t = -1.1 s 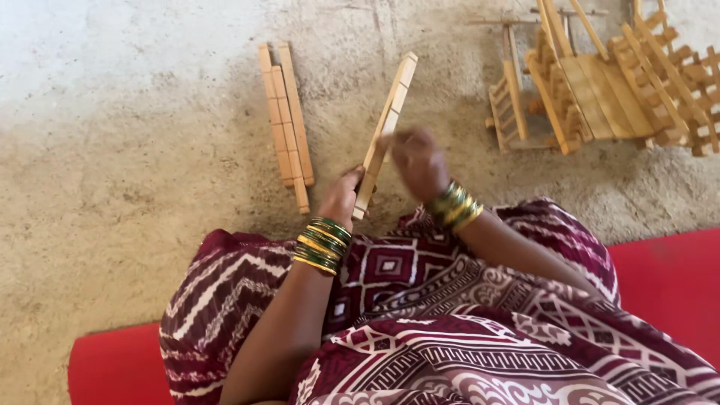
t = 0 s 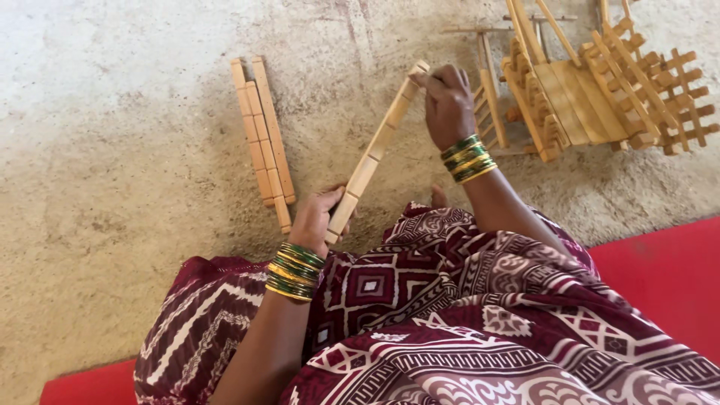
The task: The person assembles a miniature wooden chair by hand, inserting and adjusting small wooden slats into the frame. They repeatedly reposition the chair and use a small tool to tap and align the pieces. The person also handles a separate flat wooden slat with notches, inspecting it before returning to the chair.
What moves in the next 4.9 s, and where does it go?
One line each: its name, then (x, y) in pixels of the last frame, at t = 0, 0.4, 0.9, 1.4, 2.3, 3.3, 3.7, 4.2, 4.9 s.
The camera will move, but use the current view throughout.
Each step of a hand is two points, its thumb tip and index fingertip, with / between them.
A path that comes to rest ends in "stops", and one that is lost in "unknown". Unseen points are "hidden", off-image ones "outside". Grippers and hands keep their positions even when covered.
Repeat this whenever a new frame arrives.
notched wooden slat: (377, 152) (340, 121) (340, 113) (348, 107) (355, 101) (344, 101) (342, 103) (367, 108) (339, 97)
small folded sandpaper piece: (421, 78) (334, 166) (332, 141) (320, 171) (372, 54) (357, 68) (332, 133) (371, 91) (511, 145)
left hand: (339, 187)/(356, 185) (313, 165)/(329, 163) (334, 183)/(319, 151) (335, 174)/(329, 144) (339, 173)/(327, 143) (334, 186)/(324, 146) (339, 182)/(326, 139) (340, 190)/(341, 144) (330, 187)/(314, 142)
right hand: (430, 89)/(419, 84) (344, 173)/(331, 163) (333, 145)/(328, 142) (334, 169)/(334, 178) (380, 54)/(385, 60) (356, 74)/(350, 70) (339, 125)/(326, 116) (380, 98)/(373, 103) (625, 383)/(614, 387)

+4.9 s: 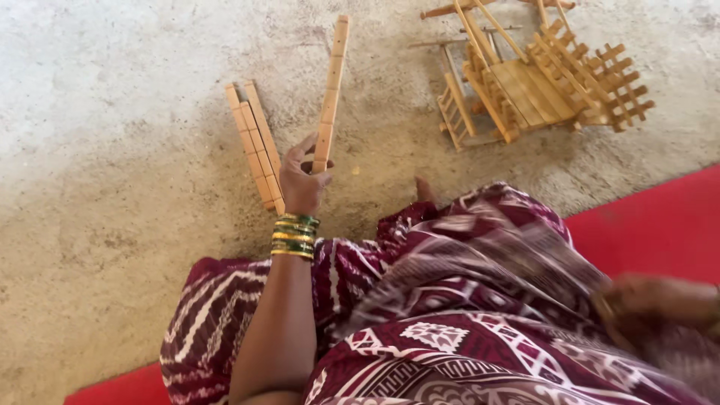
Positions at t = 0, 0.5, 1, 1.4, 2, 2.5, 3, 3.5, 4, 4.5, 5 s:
notched wooden slat: (332, 96) (328, 116) (350, 127) (358, 134) (361, 139) (362, 116) (380, 124) (373, 122) (361, 119) (359, 117) (352, 111)
small folded sandpaper piece: (479, 123) (593, 150) (352, 136) (356, 145) (370, 123) (361, 127) (413, 87) (398, 99) (396, 83) (392, 87) (384, 107)
left hand: (330, 174)/(313, 136) (329, 172)/(317, 135) (332, 157)/(343, 146) (337, 162)/(347, 153) (343, 167)/(348, 158) (352, 172)/(342, 143) (359, 175)/(353, 152) (354, 176)/(347, 151) (350, 171)/(337, 149) stops
right hand: (604, 313)/(596, 318) (589, 169)/(586, 159) (363, 138)/(361, 138) (359, 143)/(355, 142) (372, 125)/(364, 123) (370, 135)/(362, 127) (421, 91)/(415, 89) (403, 97)/(399, 96) (402, 80)/(397, 74) (398, 85)/(392, 78) (382, 103)/(379, 101)

